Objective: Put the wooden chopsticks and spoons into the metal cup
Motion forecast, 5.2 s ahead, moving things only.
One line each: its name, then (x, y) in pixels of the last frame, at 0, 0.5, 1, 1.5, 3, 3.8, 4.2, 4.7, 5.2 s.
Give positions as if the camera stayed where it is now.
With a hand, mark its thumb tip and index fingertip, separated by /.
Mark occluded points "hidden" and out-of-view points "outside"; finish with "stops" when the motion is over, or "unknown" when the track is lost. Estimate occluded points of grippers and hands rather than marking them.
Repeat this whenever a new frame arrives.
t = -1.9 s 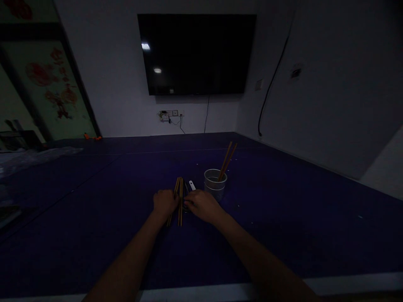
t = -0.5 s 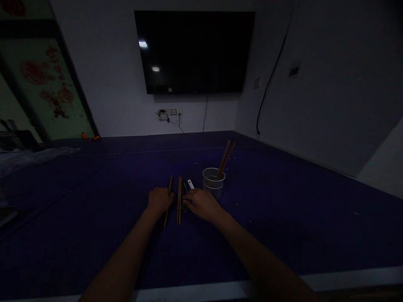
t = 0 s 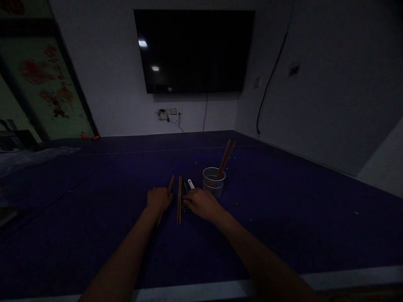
pair of wooden chopsticks: (166, 199) (167, 196) (181, 176) (196, 182) (212, 169) (239, 158) (228, 164) (225, 167) (225, 168)
left hand: (171, 194)/(165, 195) (167, 192)/(164, 195) (178, 181)/(176, 181) (185, 188)/(186, 185) (180, 185)/(183, 180) (181, 188)/(184, 184) stops
right hand: (185, 202)/(185, 204) (186, 201)/(184, 202) (184, 187)/(184, 181) (197, 175)/(189, 180) (214, 166)/(213, 162) (237, 157)/(235, 163) (227, 161)/(227, 168) (222, 165)/(222, 172) (217, 166)/(217, 172)

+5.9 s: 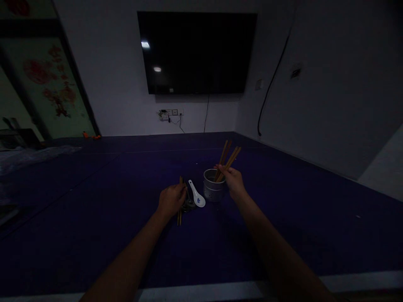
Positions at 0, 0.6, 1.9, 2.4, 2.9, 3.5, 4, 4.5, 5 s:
left hand: (185, 190)/(186, 188) (181, 188)/(181, 189) (184, 195)/(179, 201) (180, 196)/(177, 199) (182, 194)/(176, 200) (180, 195)/(175, 198) stops
right hand: (218, 166)/(217, 168) (218, 166)/(217, 170) (230, 170)/(233, 155) (184, 203)/(182, 202) stops

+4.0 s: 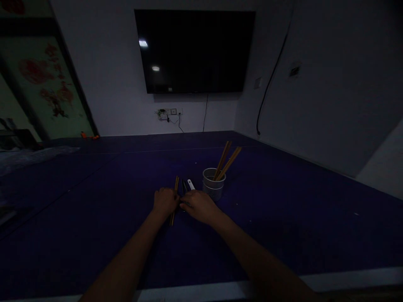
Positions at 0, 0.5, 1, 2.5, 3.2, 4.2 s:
pair of wooden chopsticks: (174, 200) (174, 200) (173, 202) (182, 178) (199, 181) (197, 178)
left hand: (177, 195)/(173, 198) (177, 196)/(173, 195) (177, 197)/(173, 196) (182, 182)/(179, 186) (191, 190)/(192, 188) (191, 190)/(192, 194)
right hand: (181, 206)/(181, 205) (181, 206)/(180, 203) (181, 205)/(180, 204) (187, 184)/(186, 179) (199, 175)/(192, 180) (193, 179)/(190, 178)

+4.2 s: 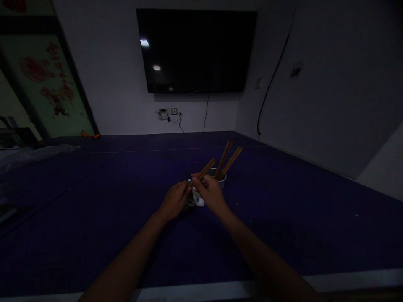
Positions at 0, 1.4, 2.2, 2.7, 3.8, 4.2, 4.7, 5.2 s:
pair of wooden chopsticks: (198, 178) (236, 159) (229, 167) (228, 169) (227, 167) (226, 166) (223, 165) (217, 162)
pair of darker wooden chopsticks: (222, 163) (222, 163) (222, 163) (222, 163) (219, 163) (219, 162) (217, 162) (211, 160)
left hand: (192, 190)/(192, 193) (181, 186)/(182, 184) (182, 187)/(183, 188) (182, 188)/(184, 188) (183, 189)/(184, 189) (183, 190)/(184, 190) (180, 188)/(182, 189) (178, 189)/(180, 190)
right hand: (194, 178)/(191, 178) (232, 158)/(230, 167) (223, 166)/(225, 173) (220, 168)/(221, 177) (219, 167)/(221, 177) (215, 166)/(216, 171) (215, 156)/(213, 157) (210, 154)/(208, 152)

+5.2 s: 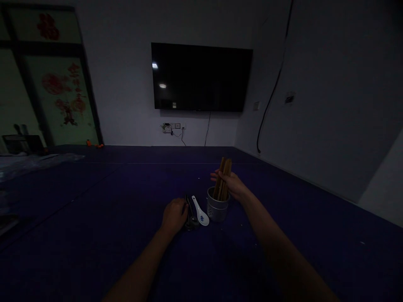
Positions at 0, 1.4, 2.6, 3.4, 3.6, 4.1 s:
left hand: (186, 206)/(187, 208) (186, 207)/(187, 209) (210, 225)/(206, 207) (201, 211)/(199, 203) (190, 202)/(187, 205) (191, 210)/(187, 214)
right hand: (218, 173)/(217, 171) (218, 179)/(220, 169) (222, 215)/(219, 193) (240, 222)/(237, 219) (213, 229)/(210, 223) (204, 218)/(207, 221)

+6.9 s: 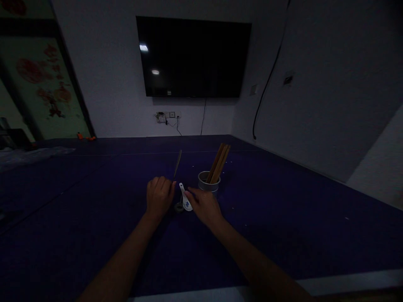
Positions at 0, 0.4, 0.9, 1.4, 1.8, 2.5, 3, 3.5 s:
metal spoon: (176, 171) (201, 185) (233, 172) (222, 175) stops
left hand: (174, 183)/(170, 188) (189, 195)/(184, 199) (177, 189)/(178, 182) (178, 189)/(179, 186) (177, 189)/(178, 189) (177, 189)/(177, 192) (179, 193)/(177, 198) (179, 194)/(178, 198)
right hand: (186, 193)/(185, 192) (204, 180)/(197, 180) (245, 169)/(235, 170) (223, 171)/(220, 180) (222, 172)/(220, 182) (220, 172)/(226, 168) (189, 195)/(189, 198) (190, 204)/(193, 207)

